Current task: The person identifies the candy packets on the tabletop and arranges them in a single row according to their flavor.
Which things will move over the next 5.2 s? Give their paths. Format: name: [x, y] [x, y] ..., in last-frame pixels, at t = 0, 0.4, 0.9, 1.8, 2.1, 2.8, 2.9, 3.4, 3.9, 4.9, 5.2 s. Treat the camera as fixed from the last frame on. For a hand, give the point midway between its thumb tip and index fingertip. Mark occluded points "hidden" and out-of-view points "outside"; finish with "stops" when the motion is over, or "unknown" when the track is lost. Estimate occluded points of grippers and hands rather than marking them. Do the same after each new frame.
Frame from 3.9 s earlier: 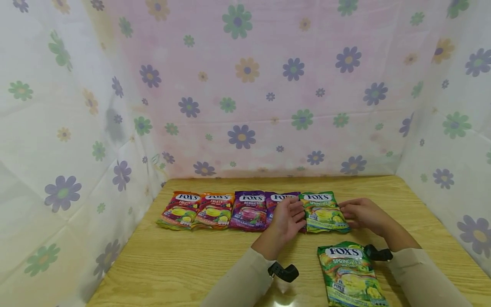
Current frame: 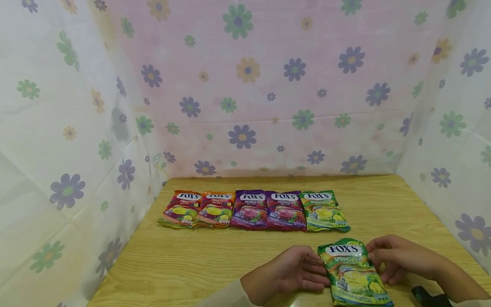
green Fox's Spring Tea candy packet: [353, 272] [354, 271] [355, 266] [357, 250] [357, 244] [358, 230] [357, 228] [356, 214] [355, 206] [359, 206] [359, 209]
left hand: [317, 261] [318, 260] [320, 255] [320, 239] [323, 234] [325, 220] [325, 218] [325, 206] [326, 199] [328, 193] [328, 194]
right hand: [363, 252] [362, 250] [365, 244] [368, 229] [368, 224] [369, 212] [369, 210] [367, 201] stops

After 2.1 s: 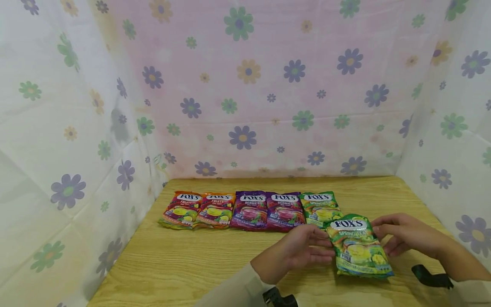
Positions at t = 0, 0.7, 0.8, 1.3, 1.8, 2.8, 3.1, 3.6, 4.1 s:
green Fox's Spring Tea candy packet: [357, 246] [358, 231] [358, 229] [356, 215] [356, 207] [359, 207] [359, 210] stops
left hand: [323, 235] [325, 221] [325, 219] [325, 207] [326, 200] stops
right hand: [368, 225] [369, 213] [369, 211] [367, 202] [368, 197] [371, 198] [369, 200] stops

